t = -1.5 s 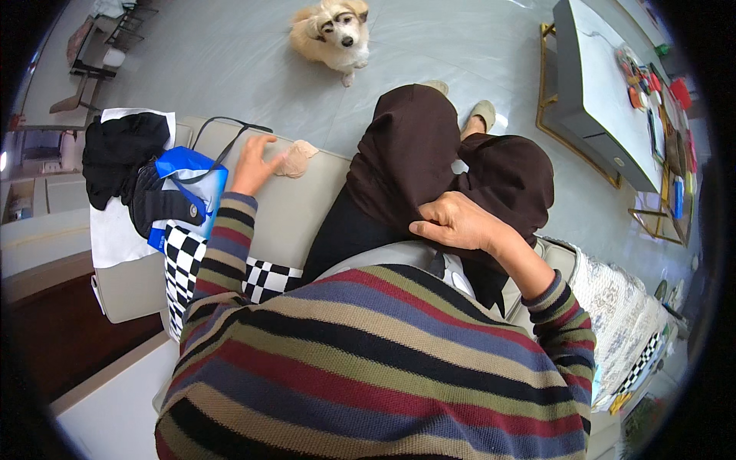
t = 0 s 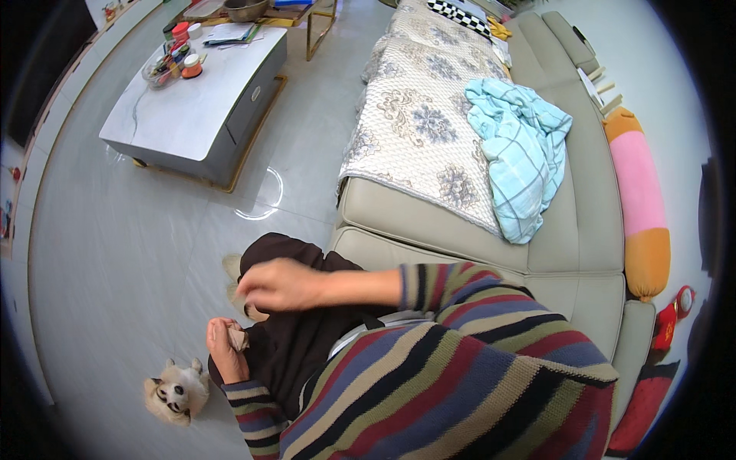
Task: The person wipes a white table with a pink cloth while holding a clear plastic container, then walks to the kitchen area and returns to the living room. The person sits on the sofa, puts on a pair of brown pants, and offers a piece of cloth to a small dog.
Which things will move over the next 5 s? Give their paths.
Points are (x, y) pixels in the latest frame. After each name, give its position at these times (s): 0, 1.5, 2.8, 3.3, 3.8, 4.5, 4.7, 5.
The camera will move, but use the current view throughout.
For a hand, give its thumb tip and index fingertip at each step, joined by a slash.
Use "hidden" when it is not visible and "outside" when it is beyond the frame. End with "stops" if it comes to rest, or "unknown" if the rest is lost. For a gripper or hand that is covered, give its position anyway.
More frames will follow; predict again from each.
thin beige sock: (237, 337) hidden (235, 359) (255, 347) (255, 344) (261, 339) (263, 340) (257, 351)
thin beige sock: (237, 337) hidden (235, 359) (255, 347) (255, 344) (263, 340) (264, 341) (256, 354)
left hand: (217, 320)/(230, 324) (221, 327)/(227, 333) (227, 362)/(225, 347) (250, 348)/(243, 343) (261, 345)/(249, 334) (248, 345)/(250, 337) (246, 347)/(250, 337) (235, 363)/(242, 347)
right hand: (253, 298)/(244, 289) (510, 274)/(511, 270) (253, 356)/(239, 352) (260, 345)/(260, 334) (259, 343)/(261, 334) (254, 321)/(251, 333) (254, 325)/(253, 333) (249, 330)/(244, 327)

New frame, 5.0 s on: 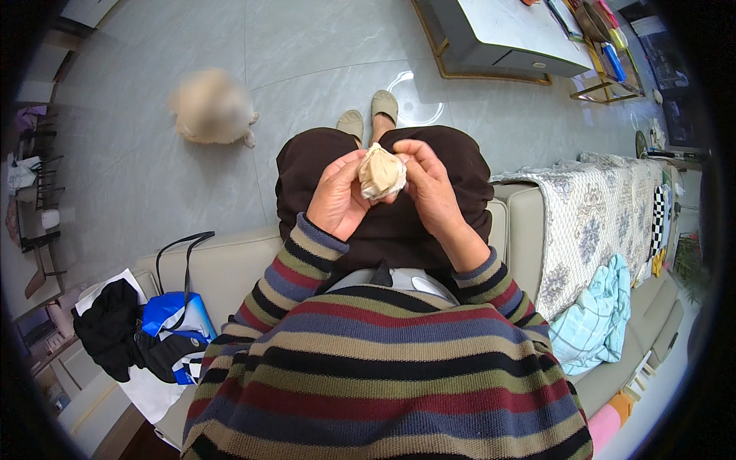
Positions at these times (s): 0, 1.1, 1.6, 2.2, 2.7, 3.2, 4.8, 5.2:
thin beige sock: (384, 172) (439, 161) (433, 142) (385, 142) (358, 108) (338, 218) (330, 206) (360, 197)
thin beige sock: (378, 172) (269, 185) (362, 182) (329, 164) (318, 168) (296, 235) hidden (298, 233)
left hand: (360, 152)/(383, 154) (210, 129)/(213, 137) (391, 147)/(398, 124) (385, 102)/(376, 105) (344, 104)/(324, 110) (328, 258)/(318, 255) (319, 205)/(306, 203) (356, 220)/(344, 217)
right hand: (400, 155)/(394, 147) (474, 125)/(455, 129) (427, 127)/(436, 132) (390, 113)/(401, 113) (376, 102)/(381, 96) (357, 246)/(367, 243) (338, 241)/(346, 228) (366, 187)/(383, 176)

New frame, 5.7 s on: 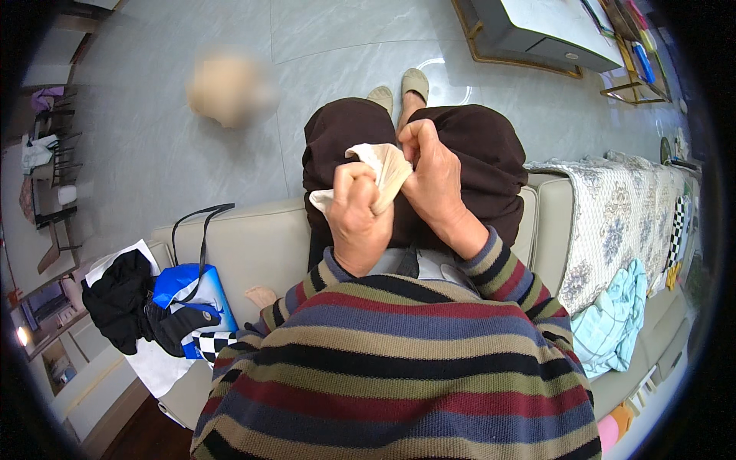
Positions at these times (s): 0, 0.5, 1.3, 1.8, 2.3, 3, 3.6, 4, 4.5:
thin beige sock: (386, 169) (358, 178) (323, 224) (290, 124) (264, 33) (273, 39) (287, 43) (284, 66) (285, 68)
left hand: (382, 190)/(374, 197) (358, 174)/(343, 176) (328, 218)/(302, 226) (107, 90)/(114, 89) (234, 52)/(228, 45) (260, 50)/(256, 52) (268, 45)/(277, 44) (277, 81)/(271, 81) (282, 94)/(276, 88)
right hand: (393, 158)/(410, 142) (371, 205)/(384, 185) (331, 223)/(336, 213) outside (290, 12)/outside (289, 36)/(298, 30) (290, 51)/(296, 55) (291, 64)/(301, 64) (300, 66)/(309, 63)

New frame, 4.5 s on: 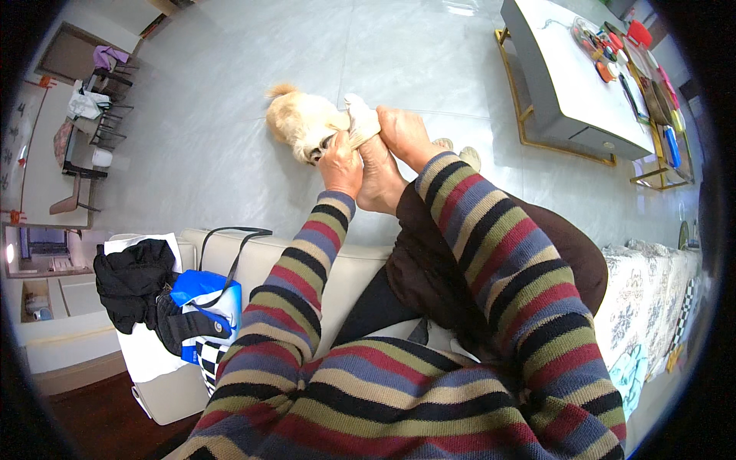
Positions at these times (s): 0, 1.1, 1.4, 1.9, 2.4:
thin beige sock: (361, 121) (364, 124) (365, 116) (362, 135) (374, 153)
left hand: (353, 145)/(350, 138) (370, 157)/(363, 151) (380, 146)/(367, 133) (360, 166)/(352, 166) (371, 211)/(373, 215)
right hand: (375, 123)/(382, 122) (385, 152)/(380, 129) (387, 152)/(381, 123) (389, 165)/(377, 134) (390, 171)/(379, 143)

